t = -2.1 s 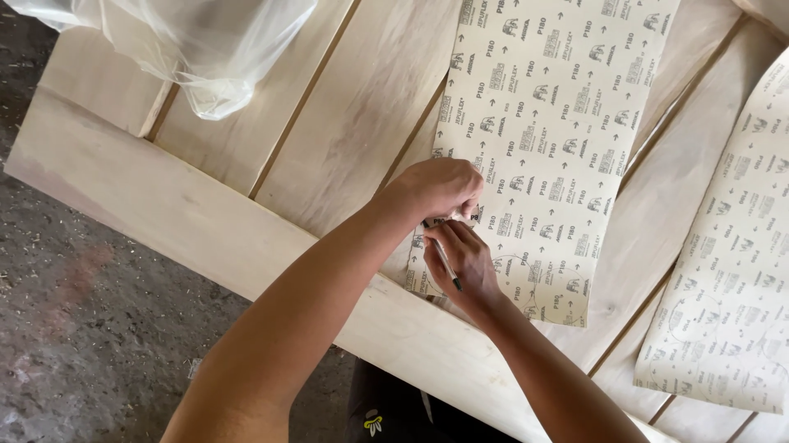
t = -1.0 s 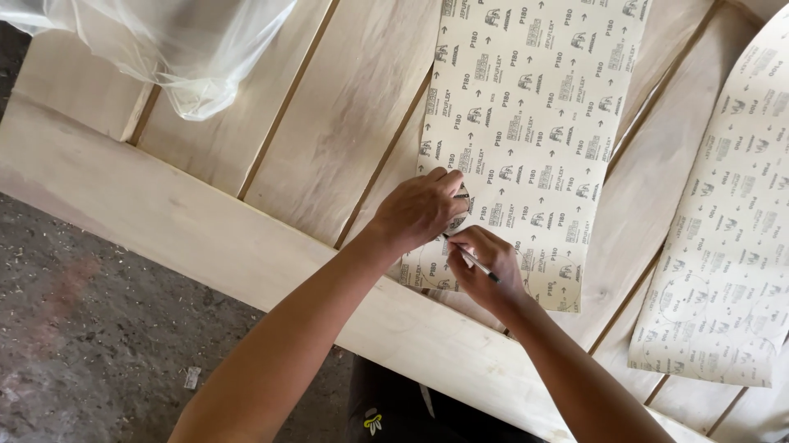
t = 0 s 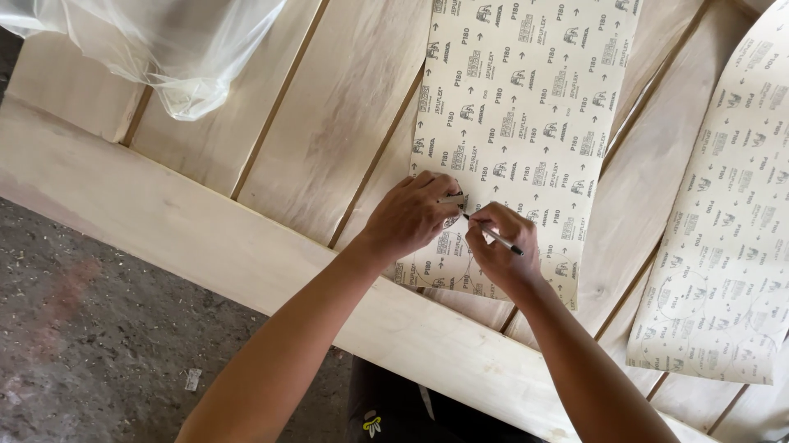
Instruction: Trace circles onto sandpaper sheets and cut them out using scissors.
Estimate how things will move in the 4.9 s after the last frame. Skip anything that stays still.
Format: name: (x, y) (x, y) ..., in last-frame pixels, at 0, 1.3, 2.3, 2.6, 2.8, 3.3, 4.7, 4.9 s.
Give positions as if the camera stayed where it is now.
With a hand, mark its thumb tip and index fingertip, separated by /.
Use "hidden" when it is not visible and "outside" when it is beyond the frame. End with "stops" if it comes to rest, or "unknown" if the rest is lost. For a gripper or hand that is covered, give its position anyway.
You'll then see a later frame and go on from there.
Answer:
round sanding disc template: (445, 206) (435, 205) (445, 203) (441, 201) (438, 203) (439, 203) (476, 217) (479, 216)
white pen with black ends: (493, 235) (476, 184) (491, 173) (491, 216) (480, 219) (479, 218) (517, 246) (518, 251)
left hand: (445, 218)/(451, 215) (464, 235)/(466, 208) (463, 231)/(464, 202) (435, 229)/(442, 201) (434, 222)/(436, 195) (433, 216)/(435, 197) (450, 223)/(453, 203) (450, 222)/(454, 202)
right hand: (474, 221)/(475, 224) (456, 182)/(454, 185) (465, 174)/(460, 168) (460, 215)/(461, 210) (454, 217)/(454, 208) (453, 217)/(454, 208) (496, 230)/(504, 215) (487, 242)/(503, 217)

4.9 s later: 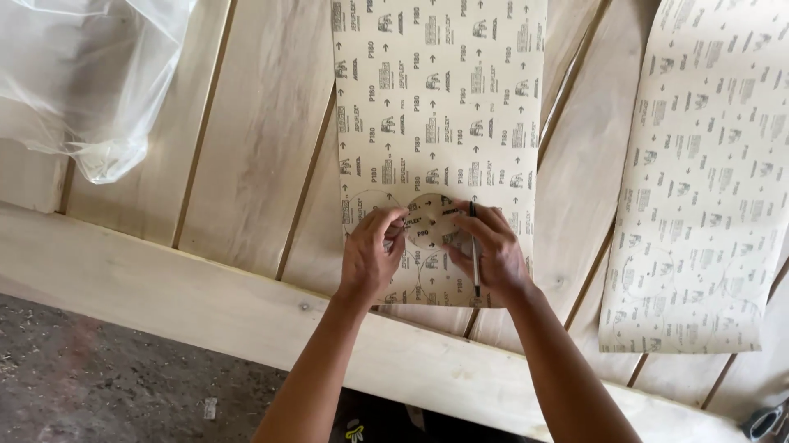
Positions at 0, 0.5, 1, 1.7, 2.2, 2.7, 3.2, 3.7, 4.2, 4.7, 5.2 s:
white pen with black ends: (475, 250) (474, 252) (474, 252) (486, 255) (481, 262) (425, 277) (427, 281) (471, 280) (457, 284) (491, 255) (488, 242)
left hand: (404, 229)/(403, 210) (403, 229)/(402, 211) (404, 229)/(402, 211) (438, 234)/(430, 237) (440, 220)/(431, 214) (436, 226)/(434, 229) (434, 225)/(435, 232) (437, 222)/(426, 225) (441, 239)/(432, 245) (449, 239)/(439, 240) (444, 247)/(436, 245)
right hand: (443, 245)/(453, 218) (450, 245)/(453, 219) (449, 245)/(453, 220) (466, 232)/(457, 217) (459, 254)/(457, 252) (406, 254)/(402, 244) (411, 258)/(410, 254) (453, 261)/(455, 262) (439, 270)/(435, 261) (472, 234)/(473, 233) (470, 220)/(472, 221)

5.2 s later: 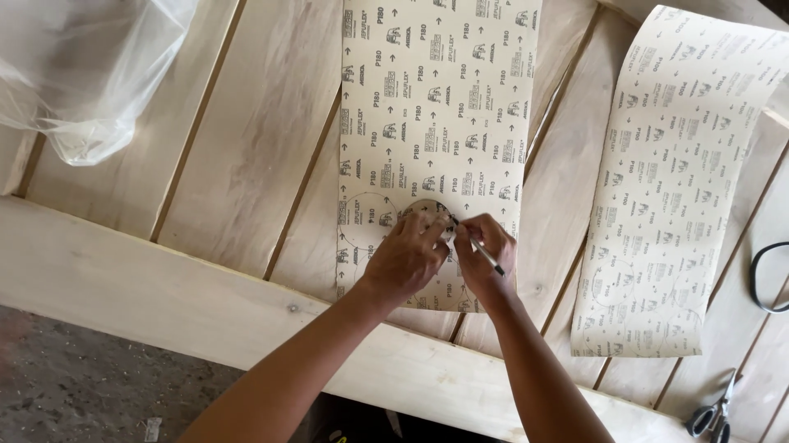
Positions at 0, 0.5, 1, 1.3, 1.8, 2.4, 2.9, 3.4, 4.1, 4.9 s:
round sanding disc template: (428, 223) (424, 226) (428, 223) (429, 222) (433, 219) (433, 218) (429, 220) (460, 233) (471, 235) (486, 240)
white pen with black ends: (478, 247) (452, 213) (447, 213) (475, 210) (474, 235) (471, 234) (480, 239) (511, 266) (505, 266) (497, 304)
left hand: (436, 251)/(428, 250) (450, 258)/(445, 232) (448, 258)/(449, 244) (443, 252)/(437, 245) (427, 253)/(431, 231) (426, 253)/(432, 229) (424, 247)/(429, 235) (427, 248)/(429, 217) (442, 247)/(461, 225) (467, 236)/(485, 244)
right hand: (461, 226)/(464, 227) (424, 214)/(423, 210) (416, 216)/(418, 215) (444, 197)/(438, 192) (446, 230)/(451, 223) (445, 227)/(445, 221) (454, 224)/(455, 222) (495, 238)/(490, 239) (490, 241)/(492, 232) (480, 286)/(481, 282)

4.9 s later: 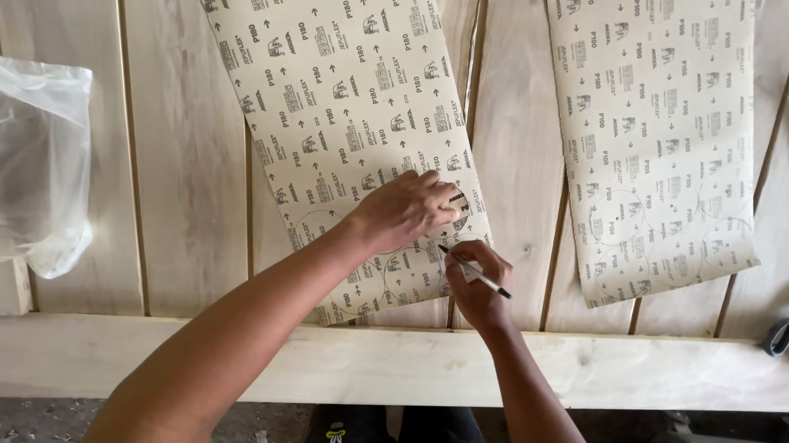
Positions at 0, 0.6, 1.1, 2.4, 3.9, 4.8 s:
white pen with black ends: (475, 272) (445, 263) (441, 259) (465, 263) (489, 204) (501, 203)
left hand: (424, 211)/(448, 213) (438, 209)/(436, 216) (458, 213)/(435, 214) (445, 218)/(445, 231) (460, 263)/(456, 239) (465, 258)/(460, 232)
right hand: (452, 258)/(453, 253) (429, 249)/(427, 240) (426, 242)/(424, 232) (452, 250)/(453, 245) (448, 201)/(448, 196) (446, 205)/(444, 203)

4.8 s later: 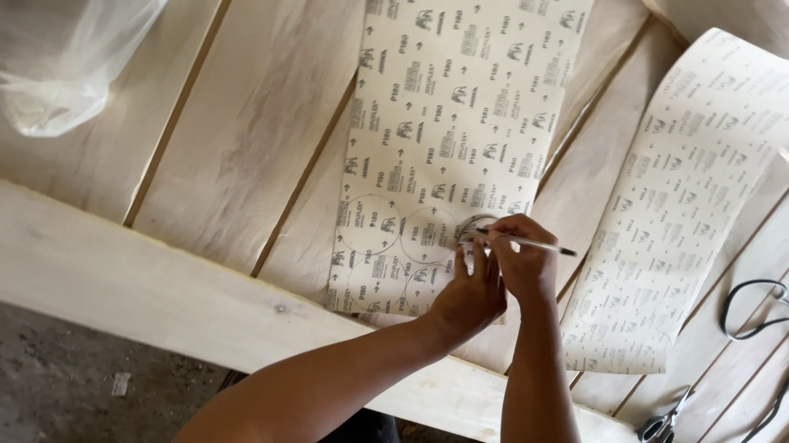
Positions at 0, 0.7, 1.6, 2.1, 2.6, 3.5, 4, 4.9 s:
P180 sandpaper sheet with bold print: (454, 118) (454, 118) (454, 118) (454, 118) (454, 118) (377, 200) (425, 302) (395, 309)
round sanding disc template: (481, 240) (500, 238) (499, 238) (501, 254) (585, 240) stops
white pen with black ends: (526, 242) (520, 266) (521, 268) (501, 278) (557, 313) (472, 291) hidden hidden
black-handled scissors: (666, 421) (666, 421) (666, 421) (666, 421) (666, 421) (666, 421) (691, 394) (427, 440)
left hand: (486, 285)/(490, 260) (489, 285)/(494, 256) (491, 287)/(495, 257) (429, 265)/(435, 238) (382, 355)/(381, 358) (372, 275)/(374, 280) (305, 383)/(298, 351) (232, 352)/(230, 327)
right hand: (493, 233)/(491, 230) (504, 250)/(506, 244) (506, 250)/(509, 245) (479, 267)/(505, 249) (565, 303)/(567, 302) outside (658, 399)/(690, 407) outside

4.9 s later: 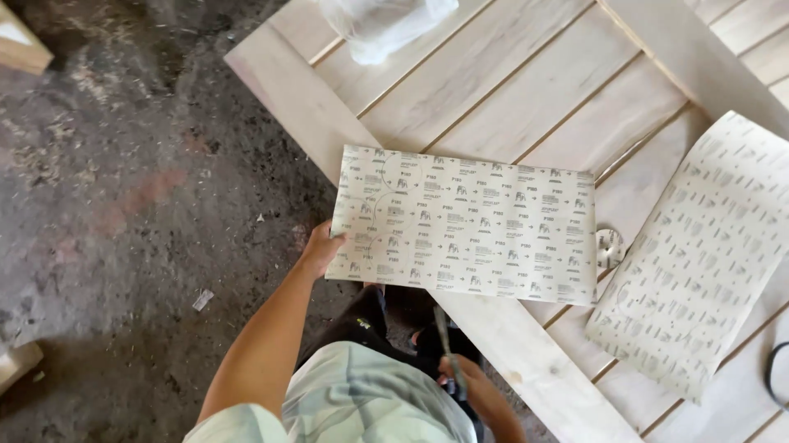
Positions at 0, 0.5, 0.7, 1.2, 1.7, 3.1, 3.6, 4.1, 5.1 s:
P180 sandpaper sheet with bold print: (465, 226) (445, 208) (443, 206) (450, 205) (451, 205) (448, 205) (454, 211) (448, 208) (438, 213)
black-handled scissors: (449, 357) (392, 314) (397, 306) (393, 293) (396, 289) (394, 285) (397, 278) (394, 276) (390, 271)
left hand: (349, 233)/(352, 222) (339, 220)/(343, 210) (339, 221)/(342, 210) (344, 241)/(345, 229) (343, 245)/(345, 237) (341, 244)/(345, 237) (345, 247)/(349, 239) (340, 246)/(345, 238) (333, 253)/(337, 245)
right hand: (454, 358)/(444, 369) (389, 311)/(384, 326) (393, 306)/(386, 318) (390, 294)/(383, 305) (392, 288)/(382, 303) (386, 288)/(384, 304) (391, 279)/(388, 298) (385, 279)/(386, 298) (383, 272)/(380, 290)

